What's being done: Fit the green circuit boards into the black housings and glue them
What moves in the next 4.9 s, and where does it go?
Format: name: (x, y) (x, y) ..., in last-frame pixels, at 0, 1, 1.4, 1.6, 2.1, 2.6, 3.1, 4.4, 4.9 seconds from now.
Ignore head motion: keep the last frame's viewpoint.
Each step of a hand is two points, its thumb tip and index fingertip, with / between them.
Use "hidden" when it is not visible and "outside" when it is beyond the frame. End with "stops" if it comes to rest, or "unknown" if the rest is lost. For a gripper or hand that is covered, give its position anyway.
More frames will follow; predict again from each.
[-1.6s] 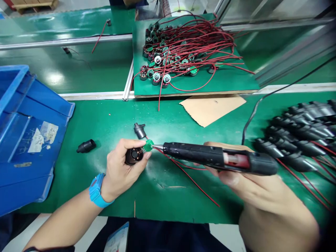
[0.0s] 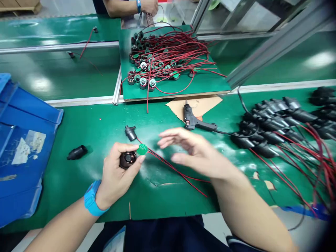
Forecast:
black plastic housing: (128, 159) (142, 152) (143, 153) (142, 153) (140, 153) (141, 156) (144, 159) (117, 144) (117, 144)
green circuit board with coil and wires: (142, 149) (144, 149) (144, 151) (141, 151) (137, 151) (138, 154) (141, 156) (118, 149) (118, 149)
black plastic housing: (77, 153) (77, 153) (77, 153) (77, 153) (77, 153) (77, 153) (77, 153) hidden (96, 137)
left hand: (141, 156)/(136, 150) (148, 160)/(149, 144) (150, 159)/(150, 146) (147, 155)/(150, 149) (146, 155)/(150, 149) (145, 158)/(149, 152) (152, 164)/(156, 154) (106, 148)/(100, 128) (102, 144)/(101, 131)
right hand: (171, 153)/(164, 135) (162, 156)/(152, 152) (161, 159)/(152, 155) (156, 162)/(149, 158) (157, 162)/(150, 158) (153, 160)/(153, 160) (151, 162)/(149, 155) (162, 155)/(157, 155) (169, 109)/(167, 107)

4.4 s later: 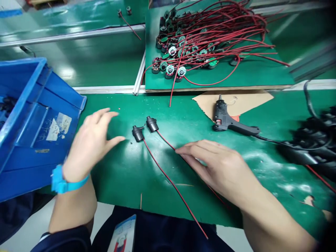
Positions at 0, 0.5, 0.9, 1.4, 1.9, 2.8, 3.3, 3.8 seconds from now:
black plastic housing: hidden (117, 126) (135, 136) (138, 134) (168, 163) (170, 158) (172, 161) (172, 155)
green circuit board with coil and wires: (181, 71) (181, 71) (180, 71) (199, 60) (194, 90) (183, 157) (183, 155) (181, 151)
left hand: (123, 138)/(119, 117) (121, 134)/(121, 120) (144, 139)/(139, 132) (146, 138)/(146, 128) (174, 174)/(172, 154) (173, 166)/(173, 152) (174, 169)/(174, 154) (172, 161)/(174, 149)
right hand: (184, 154)/(178, 153) (201, 102)/(198, 100) (186, 73)/(177, 66) (202, 60)/(194, 59) unknown

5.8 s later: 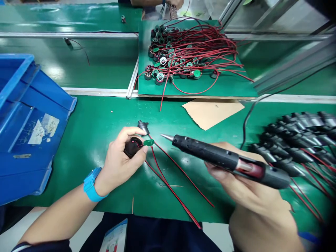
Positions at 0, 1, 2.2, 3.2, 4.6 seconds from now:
black hot glue gun: hidden (186, 175) (205, 122) stops
black plastic housing: (133, 147) (130, 145) (149, 150) (153, 151) (152, 153)
green circuit board with coil and wires: (149, 143) (144, 139) (163, 144) (155, 150) (152, 154)
left hand: (146, 147)/(145, 137) (141, 143)/(139, 144) (155, 159)/(152, 129) (157, 158)/(162, 141) (152, 155)/(151, 131)

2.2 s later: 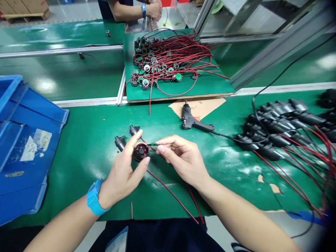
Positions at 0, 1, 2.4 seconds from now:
green circuit board with coil and wires: (151, 145) (145, 151) (143, 156)
left hand: (146, 160)/(140, 132) (149, 159)/(152, 143) (144, 156)/(141, 134)
right hand: (157, 149)/(156, 147) (167, 158)/(154, 155) (161, 168)/(158, 163)

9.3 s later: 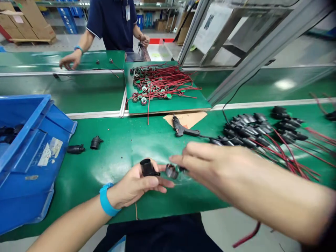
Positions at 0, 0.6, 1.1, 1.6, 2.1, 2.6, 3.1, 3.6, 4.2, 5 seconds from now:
black hot glue gun: (182, 130) (182, 130) (182, 130) (182, 130) (182, 130) (182, 130) (182, 130) (182, 130) (181, 130) (180, 152)
black plastic housing: (149, 168) (132, 181) (135, 162) (144, 165) (151, 169) (152, 168) (142, 164) (139, 166) (133, 164) (131, 161)
green circuit board with coil and wires: (160, 121) (153, 162) (163, 164) (174, 152) (162, 159) (156, 165) (152, 158) (149, 160) (143, 159) (141, 155)
left hand: (158, 176)/(155, 171) (147, 169)/(143, 174) (155, 172)/(143, 166) (150, 168)/(149, 161) (156, 176)/(155, 166) (154, 173)/(156, 161) (150, 165)/(147, 156) (150, 165)/(148, 156) (144, 164)/(141, 155) (143, 160)/(140, 152)

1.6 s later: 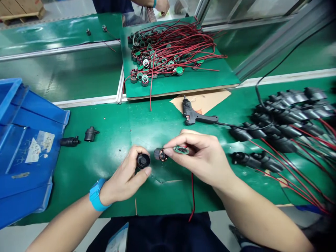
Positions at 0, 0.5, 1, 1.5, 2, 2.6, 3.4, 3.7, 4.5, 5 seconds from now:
black hot glue gun: (193, 115) (193, 115) (193, 115) (193, 115) (193, 115) (192, 116) (188, 150) (182, 155) (197, 124) (188, 121)
black plastic housing: (143, 162) (151, 166) (153, 165) (140, 160) (135, 165) (129, 161) (127, 157) (126, 158) (122, 158) (131, 166)
green circuit board with coil and wires: (180, 150) (164, 158) (157, 162) (152, 154) (147, 158) (141, 154) (138, 151) (137, 151) (135, 151) (145, 162)
left hand: (149, 166)/(149, 158) (157, 175)/(156, 162) (155, 170)/(158, 157) (149, 162)/(146, 151) (149, 163)/(146, 154) (142, 160)/(138, 150) (141, 157)/(136, 147) (140, 158)/(136, 149) (138, 157)/(134, 149) (146, 168)/(144, 159)
right hand: (164, 151)/(164, 151) (160, 161)/(154, 155) (164, 159)/(154, 153) (157, 153)/(160, 156) (151, 164)/(158, 166) (205, 123)/(202, 108) (180, 162)/(182, 159) (173, 165)/(182, 161) (199, 126)/(203, 122) (154, 152)/(153, 160)

